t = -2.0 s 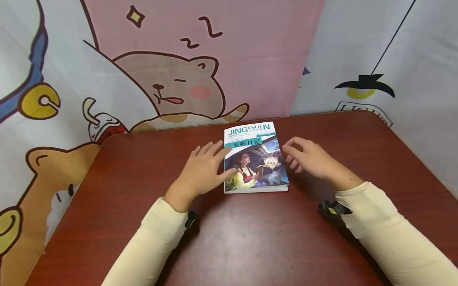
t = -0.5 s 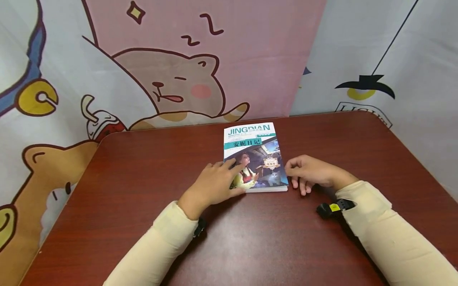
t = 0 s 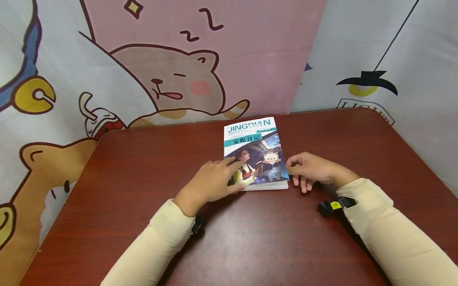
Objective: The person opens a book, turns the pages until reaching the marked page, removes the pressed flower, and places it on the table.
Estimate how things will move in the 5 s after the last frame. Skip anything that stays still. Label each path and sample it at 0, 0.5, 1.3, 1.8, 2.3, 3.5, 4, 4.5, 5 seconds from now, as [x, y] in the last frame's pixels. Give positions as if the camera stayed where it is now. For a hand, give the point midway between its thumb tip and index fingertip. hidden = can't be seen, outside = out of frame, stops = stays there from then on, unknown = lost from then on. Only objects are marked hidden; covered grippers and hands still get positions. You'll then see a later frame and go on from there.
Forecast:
paperback book with teal and white illustrated cover: [255, 153] [255, 152] [254, 153] [253, 154] [253, 155] [252, 155] [245, 153] [238, 153] [231, 155]
left hand: [251, 173] [251, 172] [250, 167] [247, 159] [242, 155] [227, 146] [220, 142] [210, 152] [202, 155]

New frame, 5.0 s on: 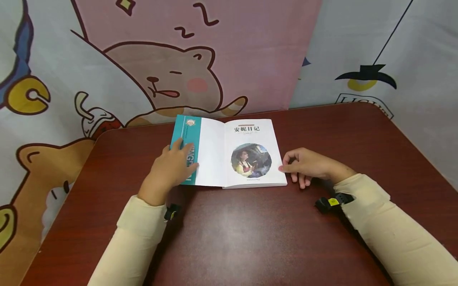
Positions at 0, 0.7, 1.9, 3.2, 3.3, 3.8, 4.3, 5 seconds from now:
left hand: [200, 153] [211, 160] [251, 174] unknown

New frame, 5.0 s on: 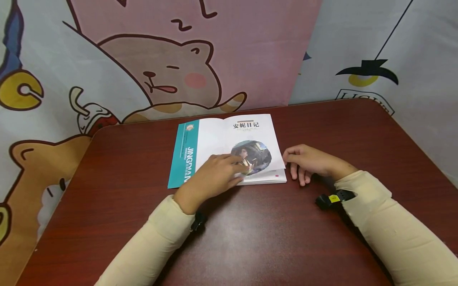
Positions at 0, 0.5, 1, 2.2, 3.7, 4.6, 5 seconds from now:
left hand: [251, 175] [255, 166] [256, 161] [250, 157] [241, 159] [238, 159] [235, 159]

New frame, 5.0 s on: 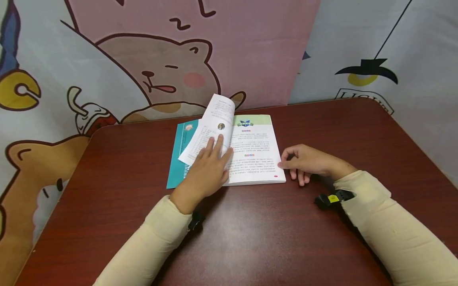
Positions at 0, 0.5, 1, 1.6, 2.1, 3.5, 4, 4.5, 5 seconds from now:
left hand: [234, 159] [233, 160] [231, 160] [244, 166] [249, 173] stops

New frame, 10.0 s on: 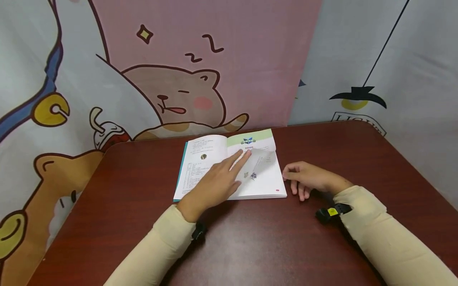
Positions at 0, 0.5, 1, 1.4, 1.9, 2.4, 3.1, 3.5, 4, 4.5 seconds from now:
left hand: [250, 168] [249, 171] [246, 170] [246, 169] [248, 173] [246, 174] [244, 177] [242, 175] stops

